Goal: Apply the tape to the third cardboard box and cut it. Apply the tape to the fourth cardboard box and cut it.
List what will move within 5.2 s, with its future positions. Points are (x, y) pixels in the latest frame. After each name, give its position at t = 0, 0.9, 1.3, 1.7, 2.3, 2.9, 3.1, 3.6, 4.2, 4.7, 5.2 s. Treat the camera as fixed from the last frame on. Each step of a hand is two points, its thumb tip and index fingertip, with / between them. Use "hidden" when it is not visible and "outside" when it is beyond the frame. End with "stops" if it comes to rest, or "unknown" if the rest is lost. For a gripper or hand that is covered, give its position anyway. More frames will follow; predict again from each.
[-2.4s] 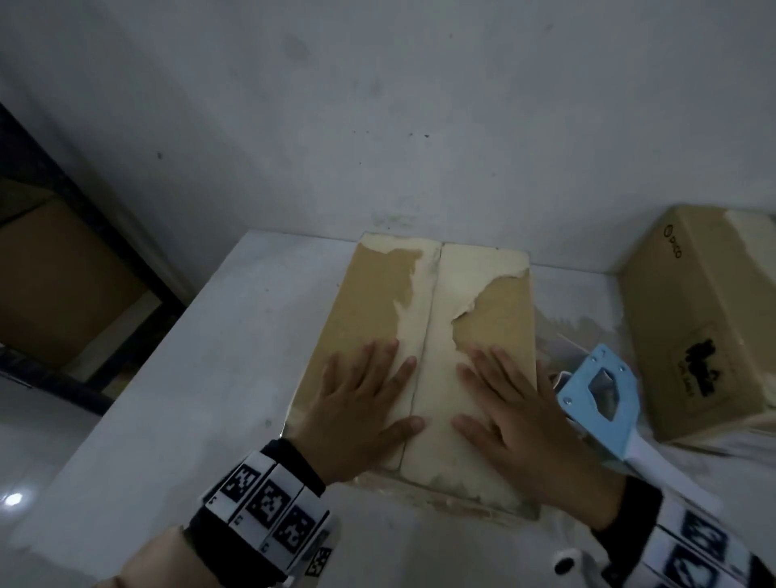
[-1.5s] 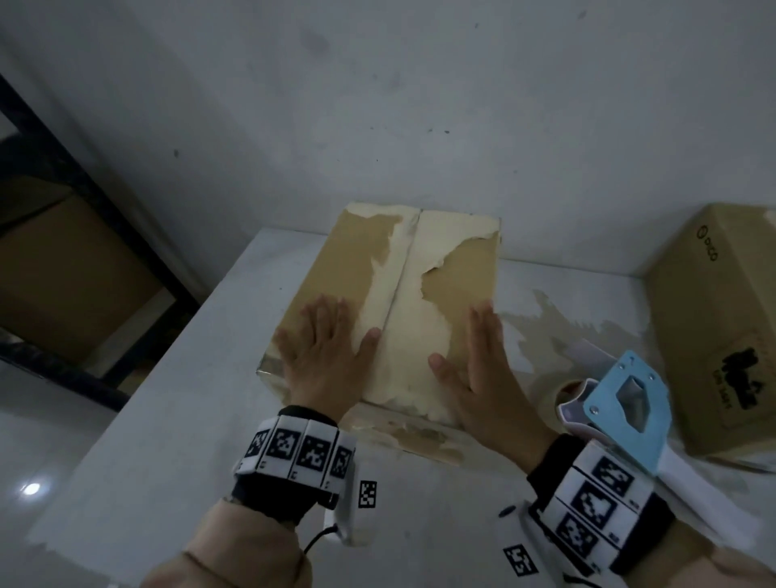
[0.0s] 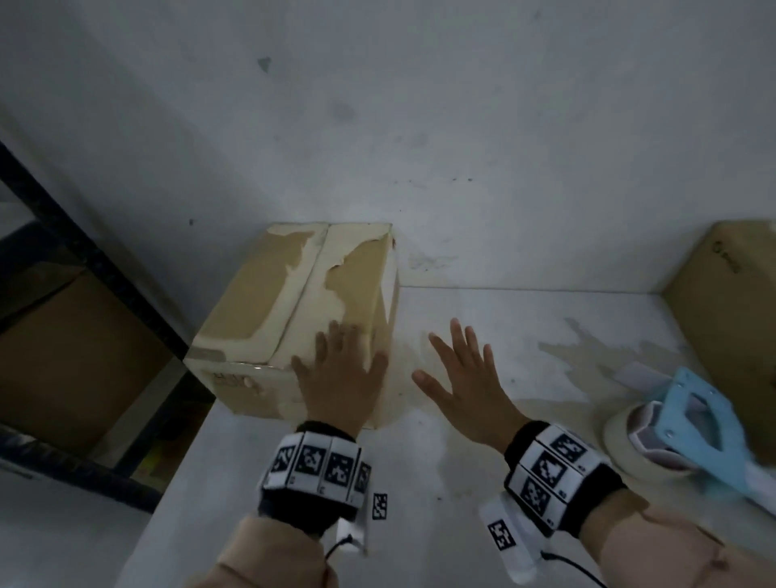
cardboard box with wide torn patches and white label: (301, 318) (565, 303) stops
cardboard box with torn strip along dark seam: (737, 321) (737, 321) (737, 321) (737, 321) (736, 368) (717, 413) (721, 417) (753, 434) outside outside outside
blue tape dispenser with clear tape roll: (691, 434) (672, 428) (760, 386) outside outside outside outside outside outside outside outside
left hand: (378, 346)/(350, 320) (653, 455)/(614, 416) (613, 343)/(579, 316) outside/(734, 269) outside outside outside/(753, 306) outside/(689, 321) outside outside outside
right hand: (418, 379)/(427, 327) (713, 490)/(721, 422) outside outside outside outside outside outside outside outside outside

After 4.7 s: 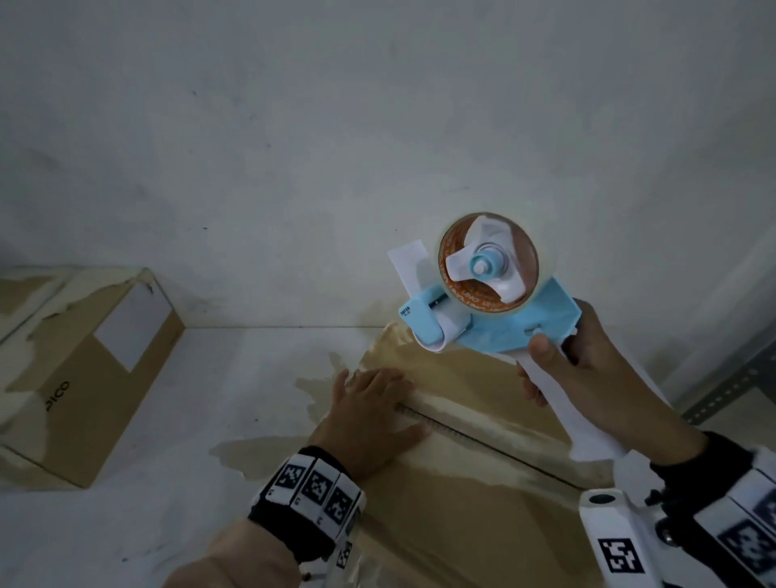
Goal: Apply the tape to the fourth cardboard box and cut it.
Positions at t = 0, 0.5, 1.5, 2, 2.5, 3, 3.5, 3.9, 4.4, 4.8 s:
blue tape dispenser with clear tape roll: (491, 297) (462, 308) (481, 302) (496, 298) (485, 309) (478, 331) (451, 327) (481, 338) (438, 351) (429, 343)
left hand: (431, 423)/(414, 380) (387, 395)/(393, 384) (396, 342)/(411, 339) (400, 333)/(425, 337) (406, 354)/(421, 358) (383, 363)/(394, 359) (366, 361)/(381, 358) (344, 356)/(346, 364) (338, 379)/(335, 388) (328, 363)/(325, 370)
right hand: (541, 344)/(532, 315) (523, 359)/(503, 329) (521, 349)/(487, 325) (533, 343)/(492, 326) (530, 356)/(494, 330) (522, 365)/(498, 342) (506, 364)/(494, 336) (535, 378)/(522, 334) (494, 389)/(482, 346) (484, 384)/(477, 349)

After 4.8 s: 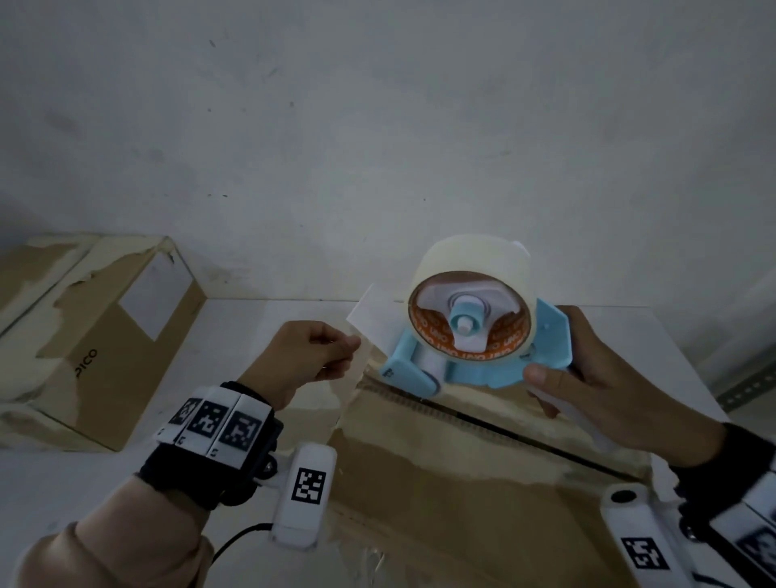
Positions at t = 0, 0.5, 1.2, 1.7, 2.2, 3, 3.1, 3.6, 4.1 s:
cardboard box with torn strip along dark seam: (495, 451) (495, 451) (495, 451) (495, 451) (495, 451) (495, 451) (495, 451) (473, 455) (477, 467)
blue tape dispenser with clear tape roll: (470, 323) (471, 341) (455, 343) (428, 352) (429, 351) (429, 350) (430, 351) (423, 333) (440, 344)
left hand: (355, 340)/(352, 347) (361, 357)/(360, 362) (349, 346)/(347, 354) (344, 351)/(341, 359) (365, 384)/(376, 384) (364, 376)/(378, 358) (385, 396)/(395, 365) (365, 357)/(370, 346) (373, 378)/(389, 348)
right hand: (538, 370)/(522, 330) (534, 390)/(523, 338) (515, 391)/(508, 335) (478, 398)/(481, 350) (474, 397)/(478, 344) (479, 397)/(484, 345) (477, 400)/(485, 347) (459, 381)/(472, 329) (480, 407)/(500, 349)

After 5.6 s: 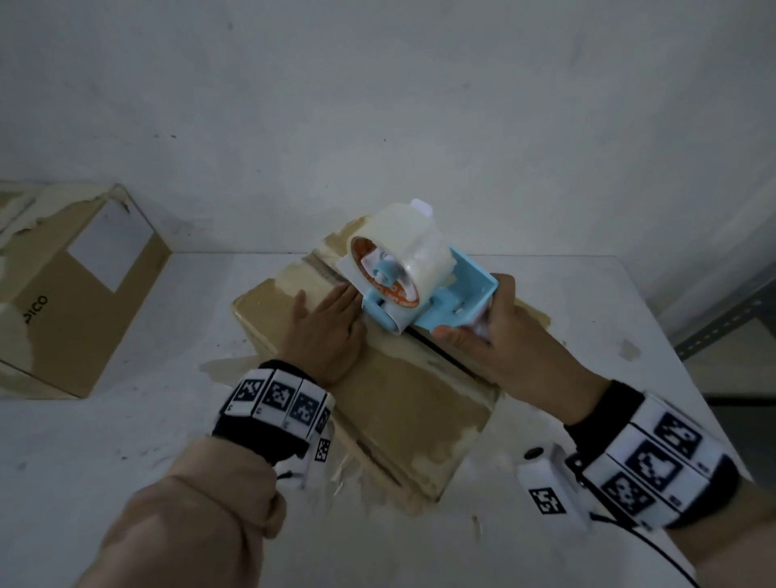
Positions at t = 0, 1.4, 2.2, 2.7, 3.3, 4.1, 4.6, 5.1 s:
cardboard box with torn strip along dark seam: (394, 358) (373, 310) (379, 306) stops
blue tape dispenser with clear tape roll: (412, 273) (488, 301) (546, 359) (528, 376) (506, 403) (535, 396) (548, 372) (547, 379)
left hand: (363, 315)/(370, 288) (438, 397)/(428, 312) (433, 387)/(430, 307) (436, 387)/(429, 314) (437, 382)/(433, 334) (467, 333)/(436, 289) (466, 385)/(436, 293) (413, 333)/(412, 299)
right hand: (435, 332)/(466, 285) (517, 376)/(547, 324) (555, 436)/(600, 395) (533, 435)/(581, 387) (557, 437)/(560, 415) (546, 450)/(583, 406) (547, 429)/(578, 393) (493, 356)/(492, 336)

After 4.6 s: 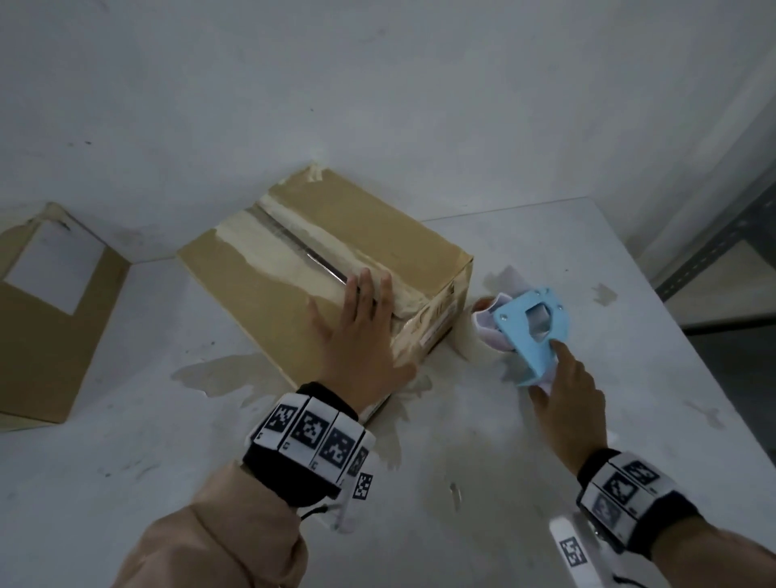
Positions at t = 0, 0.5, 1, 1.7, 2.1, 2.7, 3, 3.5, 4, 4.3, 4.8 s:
cardboard box with torn strip along dark seam: (327, 286) (327, 286) (327, 286) (327, 286) (327, 286) (305, 280) (299, 281) (281, 284) (259, 291) (260, 324) (260, 324)
left hand: (424, 359)/(381, 269) (359, 315)/(359, 279) (293, 250)/(278, 217) (319, 291)/(324, 262) (316, 274)/(319, 258) (307, 304)/(317, 267) (356, 374)/(338, 333) (317, 389)/(328, 346) (293, 362)/(302, 343) (291, 364)/(298, 352) (316, 355)/(287, 353)
right hand: (523, 388)/(551, 348) (435, 329)/(440, 306) (344, 338)/(359, 313) (341, 332)/(358, 315) (340, 332)/(353, 308) (318, 331)/(340, 318) (347, 339)/(357, 302) (336, 350)/(324, 333) (348, 350)/(340, 336) (345, 368)/(335, 342) (431, 360)/(461, 305)

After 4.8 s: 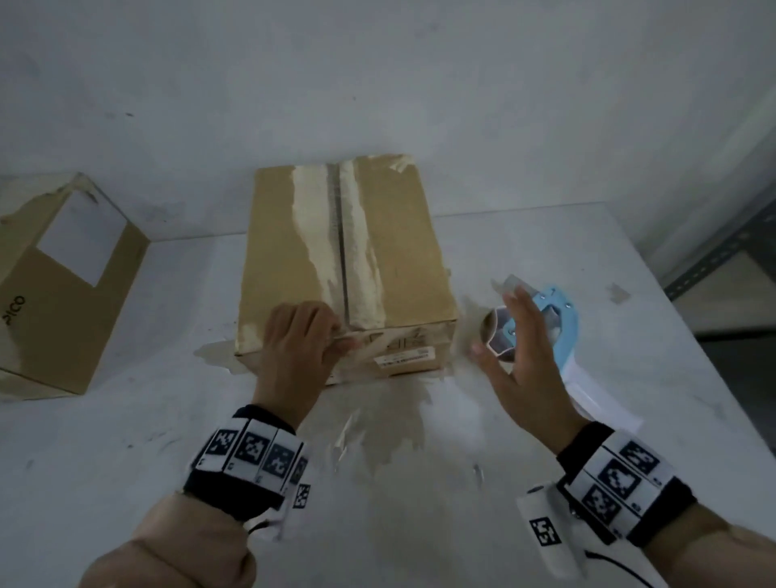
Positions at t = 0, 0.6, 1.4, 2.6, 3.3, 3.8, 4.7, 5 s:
blue tape dispenser with clear tape roll: (537, 330) (531, 333) (566, 254) (405, 206) (367, 257) (377, 301) (355, 328) (364, 322)
left hand: (359, 332)/(329, 330) (353, 310)/(334, 331) (354, 295)/(327, 282) (294, 261)/(312, 275) (284, 317)/(281, 291) (207, 359)/(220, 375) (213, 368)/(222, 389) (232, 374)/(246, 401)
right hand: (472, 341)/(498, 291) (522, 379)/(563, 339) (624, 279)/(629, 253) (400, 263)/(421, 221) (379, 324)/(403, 209) (428, 374)/(415, 235) (406, 382)/(399, 252) (412, 391)/(405, 261)

